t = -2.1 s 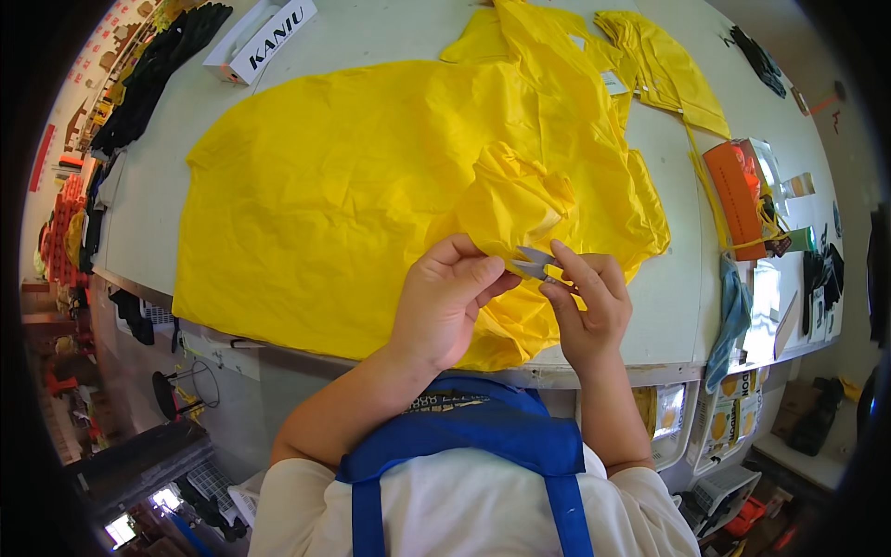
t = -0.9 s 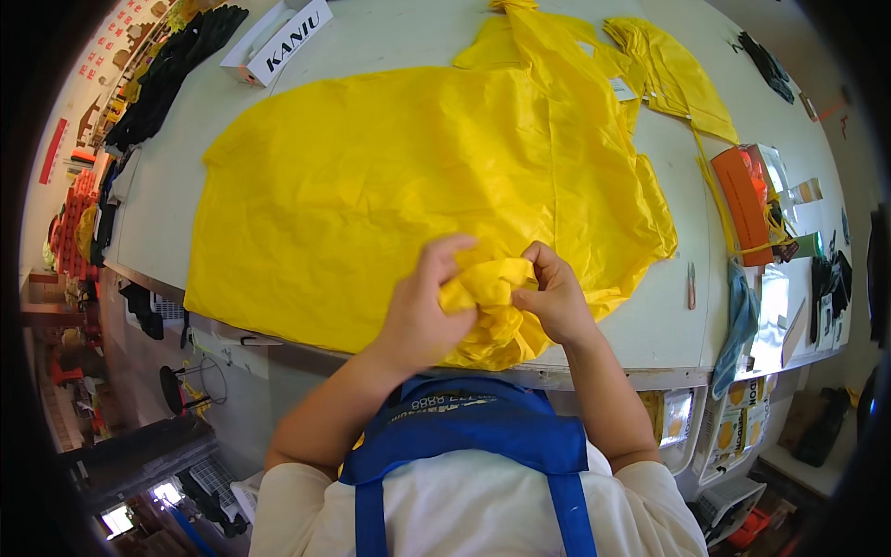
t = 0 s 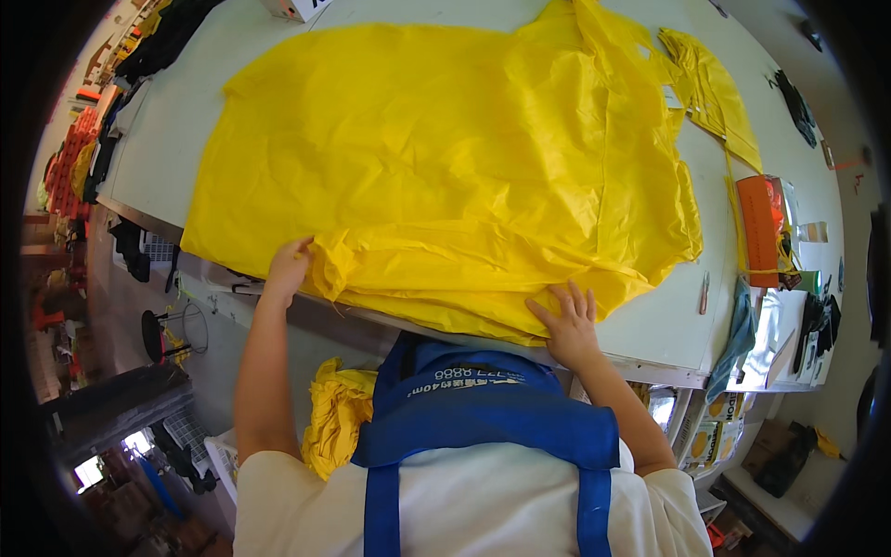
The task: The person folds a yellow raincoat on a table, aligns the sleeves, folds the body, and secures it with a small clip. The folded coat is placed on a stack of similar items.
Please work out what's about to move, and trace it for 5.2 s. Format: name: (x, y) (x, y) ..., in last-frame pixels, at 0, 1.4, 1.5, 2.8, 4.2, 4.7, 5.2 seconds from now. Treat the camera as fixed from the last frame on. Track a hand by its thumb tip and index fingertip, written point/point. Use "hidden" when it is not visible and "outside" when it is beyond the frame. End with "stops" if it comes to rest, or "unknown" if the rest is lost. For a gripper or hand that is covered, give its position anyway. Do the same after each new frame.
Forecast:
yellow raincoat: (445, 181) (467, 206) (475, 204) (486, 198) (513, 203) (485, 193) (471, 131)
left hand: (310, 249)/(310, 243) (294, 235)/(290, 226) (281, 171)/(270, 163) (279, 216)/(279, 210) (276, 220)/(275, 220) (155, 200)/(156, 192) (292, 9)/outside
right hand: (554, 328)/(531, 305) (704, 293)/(702, 297) (717, 277)/(719, 282) (760, 219)/(755, 220) (782, 236)/(771, 237) (811, 270)/(808, 264) (721, 125)/(730, 124)

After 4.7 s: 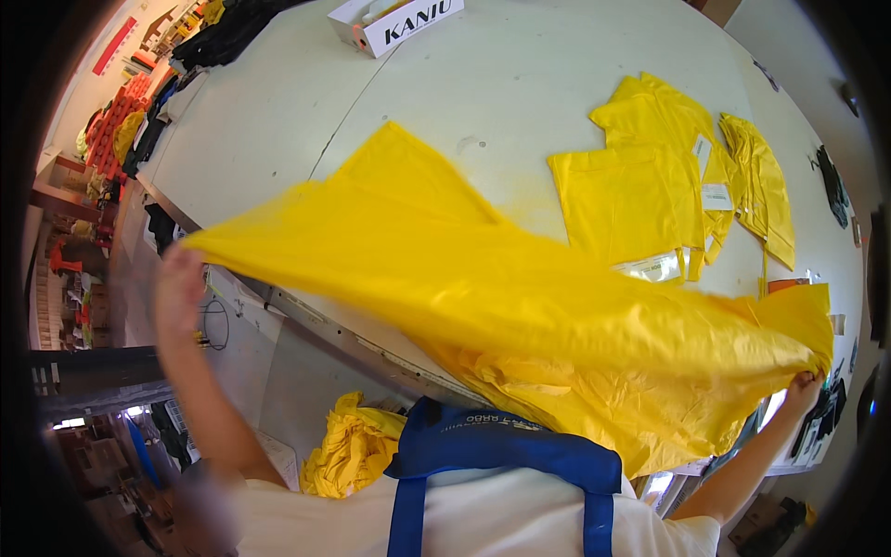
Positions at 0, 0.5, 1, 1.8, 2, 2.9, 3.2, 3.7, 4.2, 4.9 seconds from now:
yellow raincoat: (543, 306) (527, 215) (531, 246) (559, 251) (544, 263) (549, 269) (554, 258) (564, 265) (566, 271) (567, 288)
left hand: (195, 247)/(196, 236) (357, 55)/(316, 32) (494, 337)/(486, 319) (468, 329)/(467, 313) (377, 289)/(358, 268) (311, 189)/(298, 179) (531, 292)/(548, 264) (617, 380)/(618, 380) (588, 333)/(588, 322) (613, 311)/(618, 297)
right hand: (819, 366)/(817, 361) (762, 229)/(770, 224) (572, 405)/(585, 374) (643, 421)/(664, 402) (662, 437)/(673, 419) (724, 359)/(727, 353) (696, 329)/(705, 325) (709, 382)/(713, 387) (706, 368)/(721, 361) (631, 323)/(626, 315)

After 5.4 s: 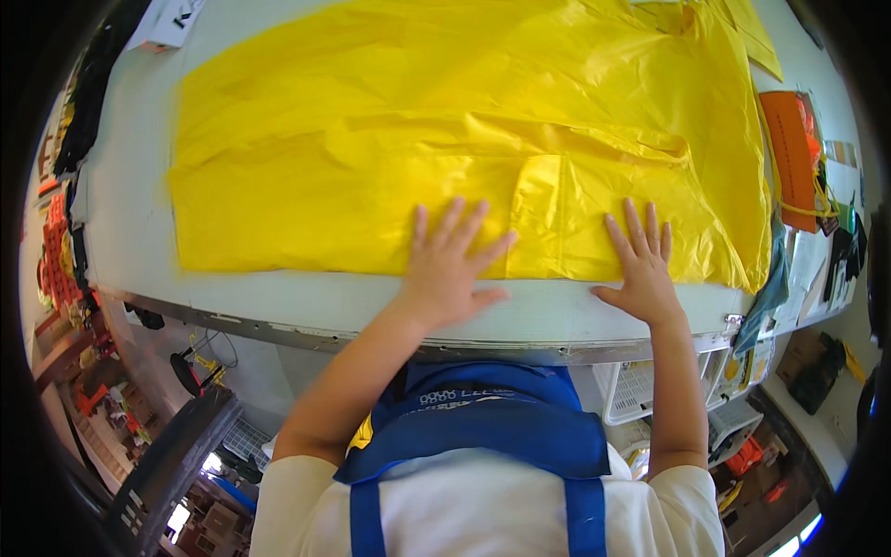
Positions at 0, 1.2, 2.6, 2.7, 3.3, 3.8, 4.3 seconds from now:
yellow raincoat: (466, 146) (510, 203) (520, 201) (524, 204) (539, 177) (478, 187) (470, 175)
left hand: (504, 291)/(513, 235) (537, 100)/(540, 65) (607, 105)/(603, 72) (645, 111)/(631, 95) (640, 40)/(634, 32) (406, 109)/(391, 102) (552, 206)/(542, 146)
right hand: (599, 287)/(607, 220) (734, 82)/(731, 91) (709, 206)/(718, 188) (725, 192)/(739, 184) (741, 200)/(739, 192) (643, 137)/(645, 110) (614, 197)/(578, 149)

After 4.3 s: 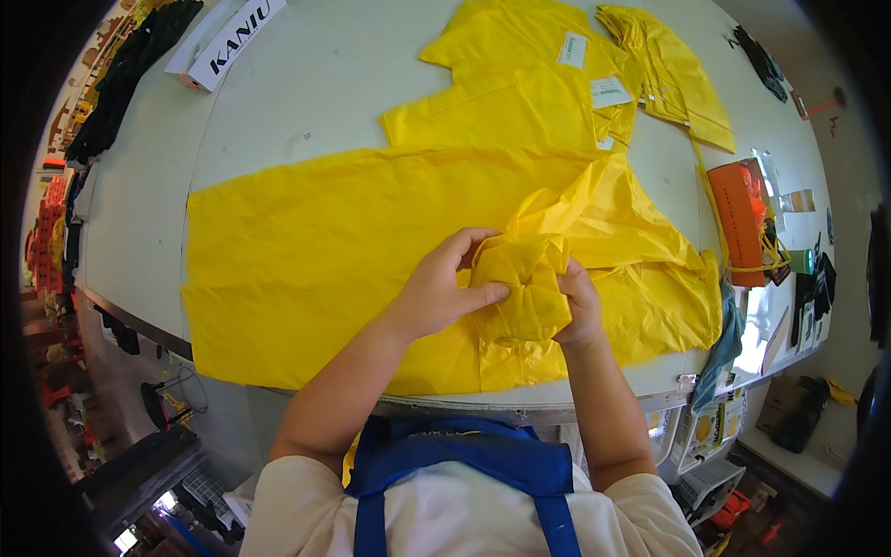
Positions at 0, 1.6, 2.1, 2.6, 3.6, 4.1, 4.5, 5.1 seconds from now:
yellow raincoat: (445, 265) (441, 267) (430, 269) (423, 267) (487, 304) (453, 310) (382, 315) (368, 311)
left hand: (503, 290)/(498, 246) (326, 204)/(316, 190) (343, 217)/(341, 212) (346, 170)/(338, 156) (383, 339)/(364, 298) (392, 340)/(375, 299) (248, 315)/(216, 316) (217, 351)/(206, 355)
right hand: (550, 283)/(524, 247) (607, 193)/(614, 168) (603, 155)/(610, 151) (602, 161)/(610, 150) (705, 277)/(701, 254) (701, 261)/(696, 231) (530, 323)/(532, 289) (507, 332)/(516, 289)

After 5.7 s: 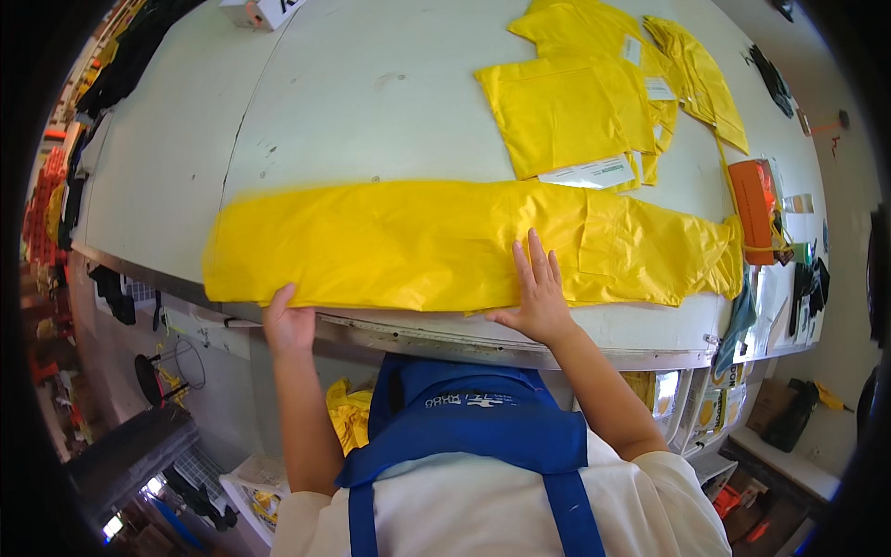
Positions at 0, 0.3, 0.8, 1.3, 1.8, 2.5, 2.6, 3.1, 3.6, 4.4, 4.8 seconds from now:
yellow raincoat: (473, 248) (486, 238) (629, 244) (610, 254) (595, 269) (580, 261) (578, 258) (606, 254) (628, 252) (625, 242) (630, 241)
small thread snips: (711, 338) (711, 338) (711, 338) (711, 338) (711, 338) (711, 338) (711, 338) (706, 332) (705, 275) (698, 260) (691, 246)
left hand: (288, 287)/(276, 260) (450, 235)/(466, 156) (623, 305)/(646, 298) (465, 296)/(464, 255) (434, 294)/(439, 249) (437, 285)/(443, 237) (451, 287)/(455, 238) (639, 263)/(652, 251) (658, 237)/(654, 236) (666, 225)/(663, 226) (670, 228)/(668, 227)
right hand: (487, 316)/(509, 250) (462, 320)/(471, 269) (504, 344)/(485, 319) (700, 255)/(696, 262) (698, 298)/(699, 301) (667, 290)/(670, 277) (672, 289)/(677, 280) (704, 336)/(711, 329) (693, 289)/(694, 277) (684, 271)/(690, 258) (675, 254)/(686, 241)

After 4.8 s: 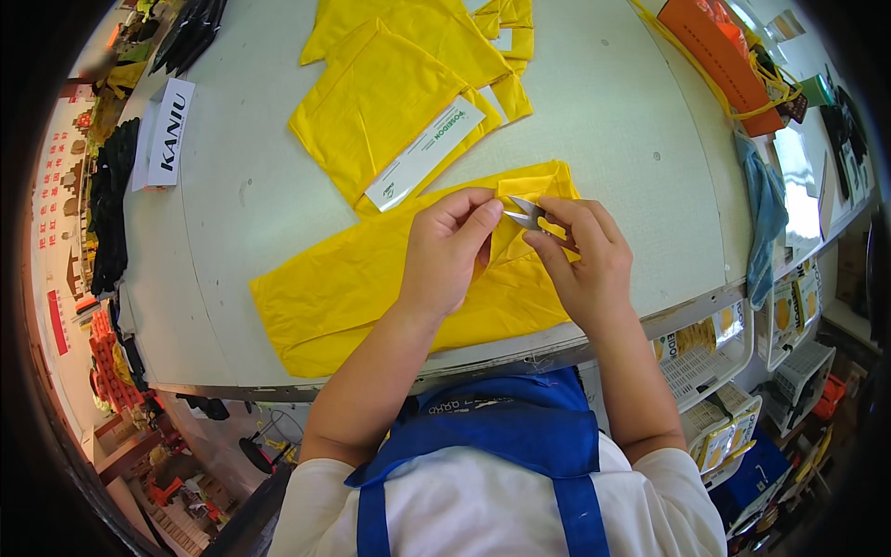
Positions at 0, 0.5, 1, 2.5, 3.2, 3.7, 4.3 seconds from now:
yellow raincoat: (418, 274) (416, 274) (416, 275) (434, 274) (410, 281) (410, 287) (388, 306)
small thread snips: (539, 220) (541, 222) (552, 218) (701, 179) stops
left hand: (497, 206)/(505, 200) (495, 208)/(505, 207) (505, 221)/(509, 214) (556, 264)/(563, 239) (335, 328)/(305, 306) (314, 330)/(286, 315) (285, 353)/(279, 330)
right hand: (533, 236)/(545, 206) (536, 234)/(549, 205) (543, 230)/(556, 208) (623, 192)/(632, 179) (583, 209)/(591, 198) (515, 232)/(527, 191) (385, 296)/(391, 256)

